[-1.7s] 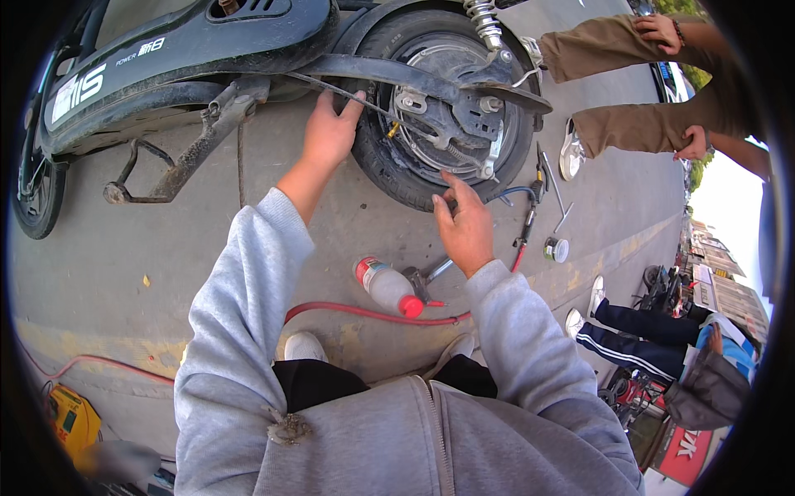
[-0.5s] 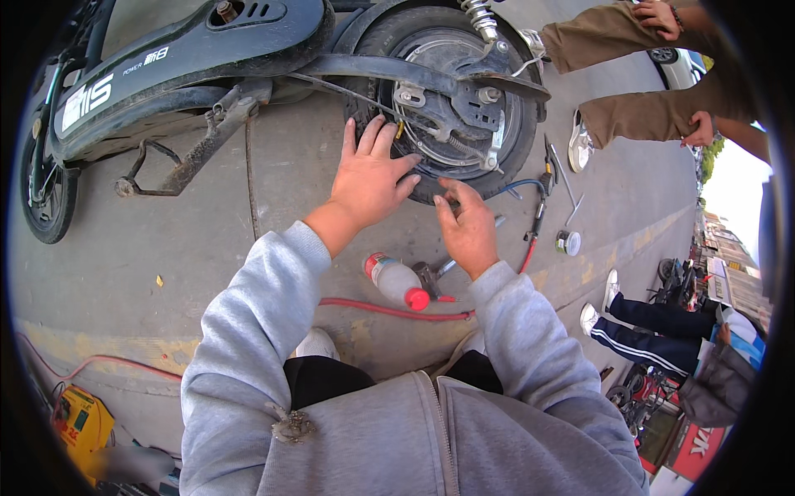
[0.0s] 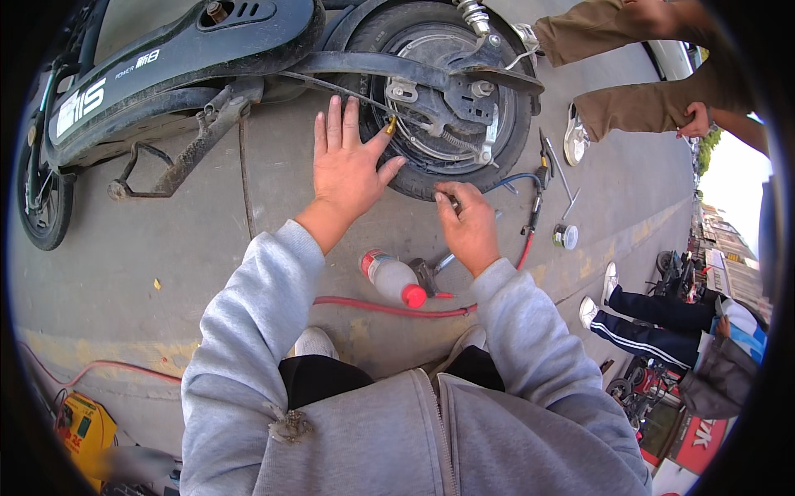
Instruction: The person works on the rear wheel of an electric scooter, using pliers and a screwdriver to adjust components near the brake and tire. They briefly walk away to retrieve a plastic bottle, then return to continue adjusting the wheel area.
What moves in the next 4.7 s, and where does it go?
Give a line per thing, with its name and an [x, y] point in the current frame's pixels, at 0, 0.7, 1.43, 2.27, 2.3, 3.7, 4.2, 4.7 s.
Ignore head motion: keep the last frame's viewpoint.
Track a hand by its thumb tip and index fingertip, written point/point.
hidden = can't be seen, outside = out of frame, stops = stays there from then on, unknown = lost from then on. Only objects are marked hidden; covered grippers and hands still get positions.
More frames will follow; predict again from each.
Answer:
small red-handled screwdriver: [445, 295] [445, 295] [445, 295] [445, 295] [445, 295] [459, 293] [495, 284] [508, 264]
left hand: [406, 166]/[396, 133] [364, 140]/[343, 111] [393, 151]/[372, 153] [369, 129]/[354, 133] [369, 130]/[353, 133] [418, 200]/[417, 163] [420, 202]/[432, 159] [436, 192]/[423, 153]
right hand: [440, 198]/[440, 189] [432, 211]/[440, 178] [442, 191]/[451, 169] [443, 181]/[446, 160] [447, 183]/[450, 164] [434, 295]/[432, 287] [457, 284]/[456, 277] [471, 253]/[470, 249]

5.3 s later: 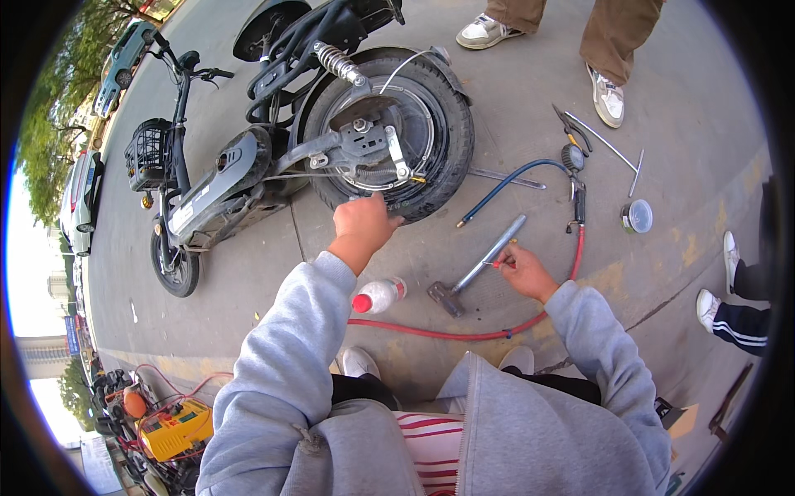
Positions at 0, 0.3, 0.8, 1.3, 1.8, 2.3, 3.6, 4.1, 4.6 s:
small red-handled screwdriver: [498, 264] [496, 257] [496, 256] [496, 255] [495, 259] [496, 261] [498, 257] [498, 255] [480, 262]
left hand: [403, 226]/[379, 202] [404, 230]/[387, 197] [417, 224]/[405, 191] [412, 214]/[402, 192] [414, 218]/[399, 192] [396, 224]/[383, 196] [405, 223]/[398, 197] [384, 226]/[374, 195] [376, 229]/[371, 202]

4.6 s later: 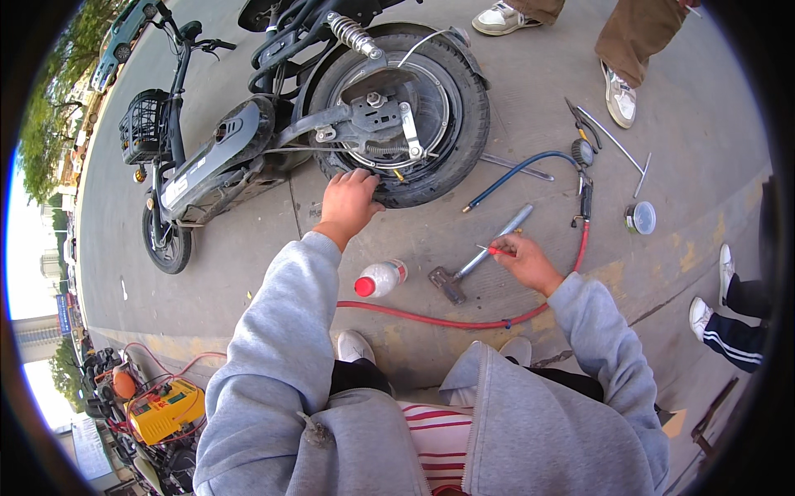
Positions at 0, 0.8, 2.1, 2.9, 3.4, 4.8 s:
small red-handled screwdriver: [492, 250] [491, 257] [492, 258] [463, 178] [451, 173] [451, 175]
left hand: [380, 209]/[376, 181] [395, 210]/[388, 180] [400, 210]/[402, 174] [411, 208]/[415, 171] stops
right hand: [495, 257]/[492, 248] [495, 262]/[493, 254] [497, 264]/[494, 255] [470, 183]/[471, 179] [453, 175]/[459, 173] [449, 171]/[446, 187]

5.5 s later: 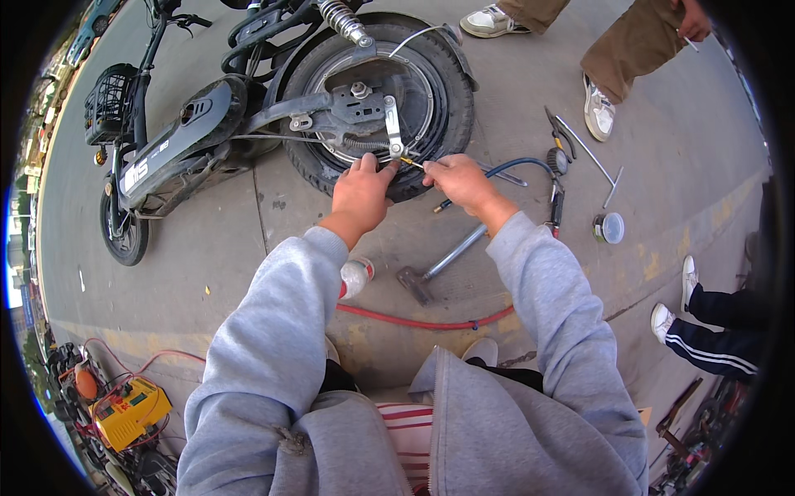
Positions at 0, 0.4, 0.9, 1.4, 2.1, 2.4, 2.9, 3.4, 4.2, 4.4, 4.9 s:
small red-handled screwdriver: [425, 169] [461, 170] [534, 152] [437, 162] [442, 157] [438, 158] [422, 155] [422, 151] [432, 155] [447, 151] [447, 158]
left hand: [384, 203]/[396, 163] [382, 186]/[385, 158] [392, 193]/[390, 152] [412, 187]/[402, 153] [408, 154]/[413, 146] [411, 154]/[413, 146] [407, 152]/[412, 148] [409, 153]/[412, 146] stops
right hand: [424, 163]/[427, 182] [470, 175]/[474, 190] [524, 150]/[516, 157] [441, 168]/[450, 164] [440, 159]/[445, 154] [434, 159]/[438, 157] [421, 156]/[434, 160] [418, 156]/[432, 161] [438, 150]/[451, 158] [439, 151]/[451, 153] [444, 151]/[448, 151]

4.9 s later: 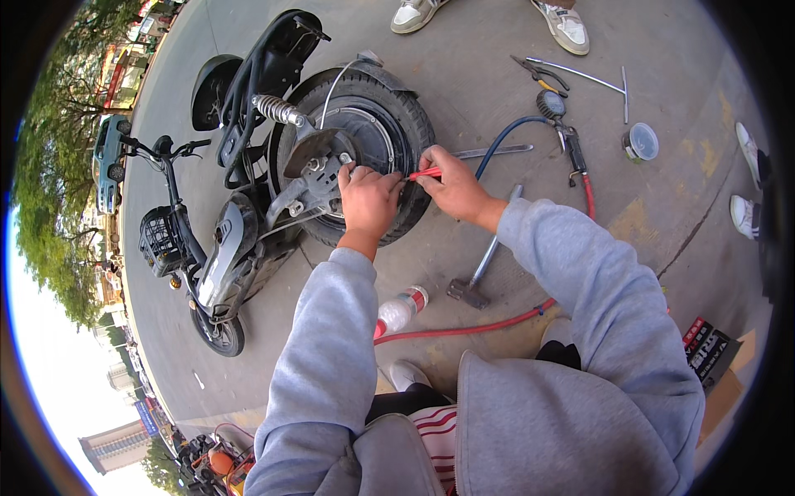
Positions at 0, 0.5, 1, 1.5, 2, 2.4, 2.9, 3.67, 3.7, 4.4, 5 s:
small red-handled screwdriver: [425, 174] [412, 179] [408, 178] [413, 178] [413, 177] [417, 174] [416, 175] [416, 176] [415, 176] [414, 184] [413, 187]
left hand: [400, 184]/[397, 179] [400, 185]/[397, 179] [399, 185]/[397, 179] [398, 184]/[397, 178] [400, 184]/[398, 175] [430, 227]/[393, 198] [426, 214]/[397, 188] [423, 216]/[396, 190] [423, 216]/[396, 190] [418, 223]/[393, 194] [416, 225]/[393, 195]
right hand: [417, 170]/[424, 167] [413, 174]/[428, 174] [414, 179]/[427, 173] [415, 180]/[423, 170] [417, 179]/[423, 171] [419, 176]/[426, 168] [418, 174]/[426, 167] [420, 177]/[429, 169] [421, 178]/[428, 170] [414, 187]/[423, 174] [418, 191]/[424, 179]

